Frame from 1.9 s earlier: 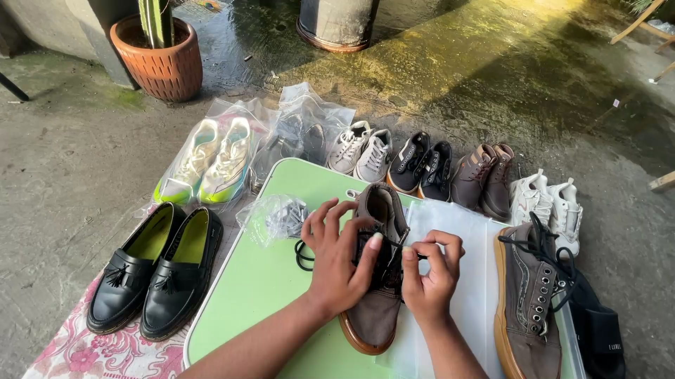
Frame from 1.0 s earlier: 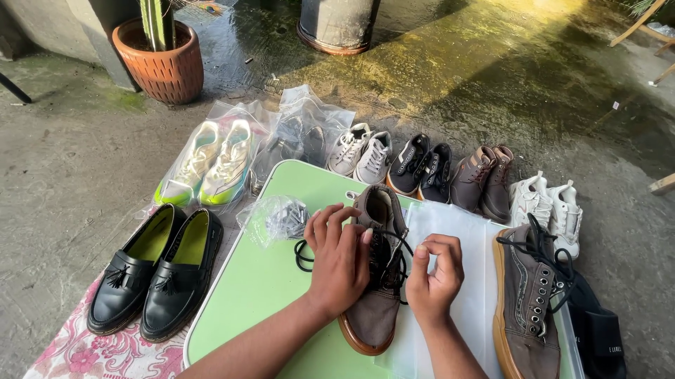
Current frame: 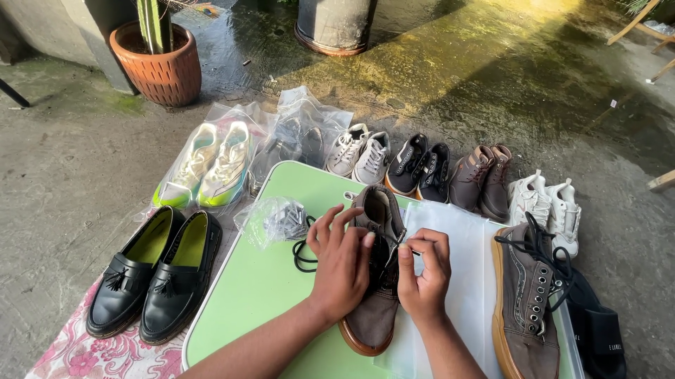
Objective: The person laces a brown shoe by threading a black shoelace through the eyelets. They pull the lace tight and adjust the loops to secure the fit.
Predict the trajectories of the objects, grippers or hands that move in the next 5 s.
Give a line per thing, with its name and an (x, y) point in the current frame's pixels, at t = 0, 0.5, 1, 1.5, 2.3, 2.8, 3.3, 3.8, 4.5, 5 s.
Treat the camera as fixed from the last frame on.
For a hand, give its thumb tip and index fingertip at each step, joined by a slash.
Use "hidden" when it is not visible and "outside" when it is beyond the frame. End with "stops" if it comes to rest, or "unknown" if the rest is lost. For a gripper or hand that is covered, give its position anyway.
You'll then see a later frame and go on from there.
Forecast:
black shoelace: (384, 260) (384, 262) (391, 257) (388, 257) (391, 253) (393, 252) (396, 253) (389, 259) (388, 260) (399, 260)
left hand: (367, 239)/(367, 241) (381, 249)/(389, 245) (378, 246)/(376, 252) (376, 245)/(373, 252) (376, 246)/(374, 251) (379, 247)/(375, 255) (387, 254)/(379, 259) (381, 250)/(378, 258) (378, 252)/(376, 254) (397, 266)/(387, 266)
right hand: (407, 247)/(405, 248) (394, 252)/(391, 248) (422, 243)/(427, 215) (403, 245)/(411, 219) (432, 238)/(423, 241) (430, 239)/(426, 240) (421, 241)/(413, 245) (398, 251)/(389, 249) (396, 252)/(387, 241) (442, 242)/(433, 247)

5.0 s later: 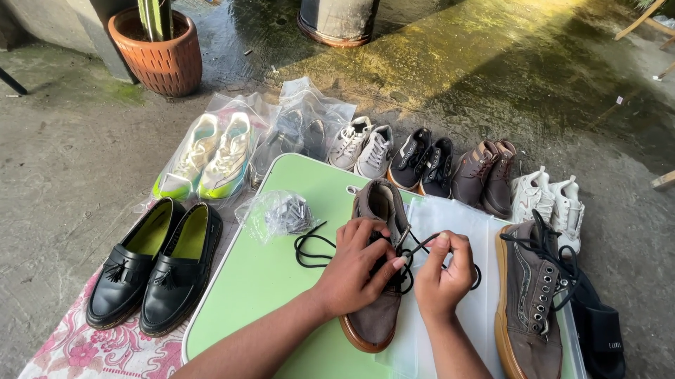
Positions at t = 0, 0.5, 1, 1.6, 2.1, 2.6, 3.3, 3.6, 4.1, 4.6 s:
left hand: (401, 262)/(390, 261) (387, 247)/(383, 250) (394, 253)/(384, 259) (393, 252)/(386, 257) (390, 247)/(384, 250) (387, 246)/(386, 246) (396, 255)/(385, 257) (389, 248)/(388, 247) stops
right hand: (447, 238)/(437, 243) (430, 239)/(423, 245) (421, 240)/(417, 243) (419, 240)/(411, 242) (404, 245)/(398, 242) (404, 247)/(396, 242) (422, 237)/(417, 237) (399, 248)/(392, 230) (409, 246)/(400, 239) (406, 244)/(404, 244)

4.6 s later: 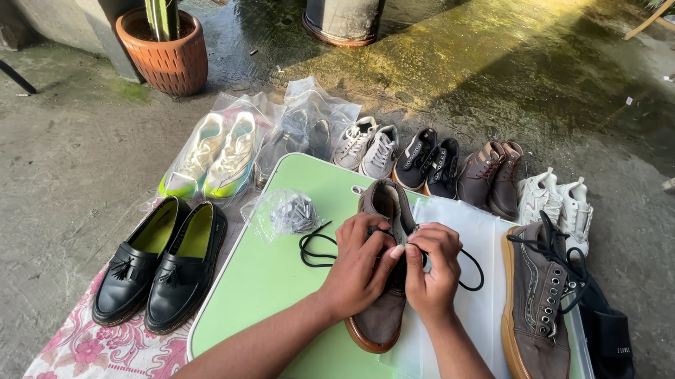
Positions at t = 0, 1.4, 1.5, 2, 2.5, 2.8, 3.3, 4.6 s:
black shoelace: (401, 256) (403, 258) (403, 257) (398, 251) (388, 249) (378, 252) stops
left hand: (396, 250)/(391, 249) (379, 229)/(376, 246) (382, 231)/(378, 244) (363, 235)/(376, 230) (372, 226)/(364, 212) (377, 224)/(369, 224) (376, 218)/(364, 218) (383, 226)/(373, 255)
right hand: (413, 245)/(411, 244) (461, 241)/(458, 241) (463, 242)/(461, 244) (437, 246)/(423, 236) (415, 250)/(431, 231) (392, 251)/(403, 215) (387, 255)/(408, 198) (384, 264)/(384, 253)

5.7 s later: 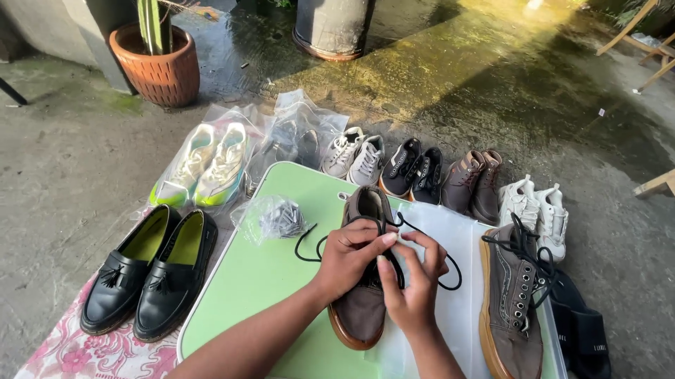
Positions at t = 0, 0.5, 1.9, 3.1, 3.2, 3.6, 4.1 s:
black shoelace: (387, 252) (386, 248) (377, 235) stops
left hand: (392, 238)/(392, 249) (374, 220)/(366, 241) (389, 240)/(388, 254) (401, 253)/(402, 257) (401, 253)/(403, 255) (376, 217)/(375, 233) (396, 246)/(401, 256)
right hand: (384, 262)/(387, 248) (394, 262)/(393, 274) (409, 256)/(417, 229) (398, 258)/(404, 237) (396, 256)/(397, 242) (409, 264)/(403, 274) (395, 262)/(409, 233)

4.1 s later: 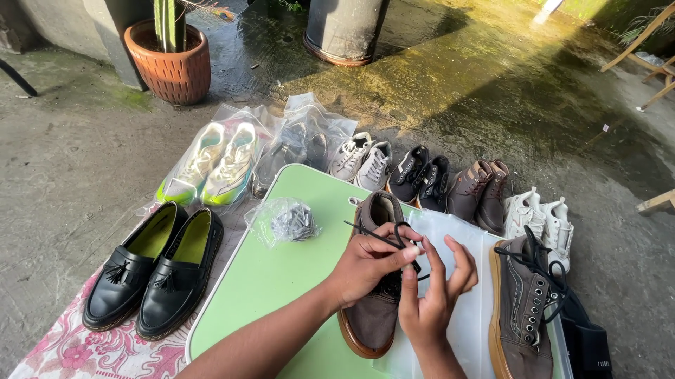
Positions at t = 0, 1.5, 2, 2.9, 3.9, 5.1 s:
black shoelace: (398, 244) (407, 266) (411, 268) (407, 259) (404, 265) (400, 252)
left hand: (414, 253)/(418, 263) (412, 252)/(416, 262) (417, 259)/(413, 272) (400, 227)/(410, 234) (402, 231)/(394, 256) (395, 222)/(385, 243)
right hand: (410, 269)/(425, 241) (425, 276)/(416, 285) (431, 280)/(424, 291) (437, 262)/(449, 255) (425, 269)/(427, 265) (417, 270)/(408, 280)

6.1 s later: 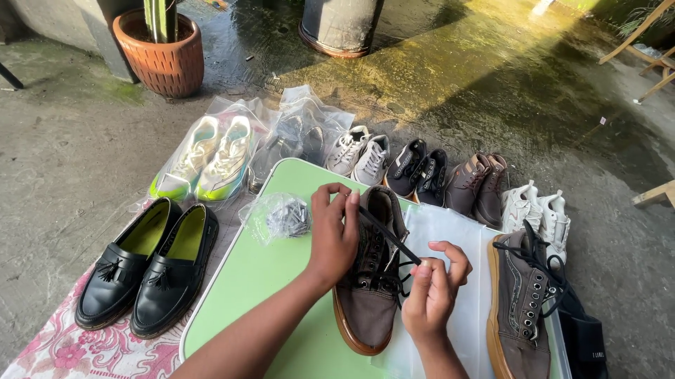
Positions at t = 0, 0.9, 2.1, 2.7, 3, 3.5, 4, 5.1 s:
black shoelace: (391, 240) (403, 258) (391, 239) (396, 236) (387, 237) (393, 237) (395, 234) (401, 234)
left hand: (354, 198)/(356, 203) (402, 245)/(413, 229) (375, 217)/(368, 223) (411, 255)/(410, 254) (402, 246)/(397, 253) (386, 227)/(391, 227) (410, 255)/(408, 262) (394, 268)/(412, 258)
right hand: (428, 268)/(411, 275) (421, 267)/(406, 275) (416, 261)/(404, 268) (416, 260)/(402, 259) (406, 260)/(397, 257) (414, 262)/(401, 265) stops

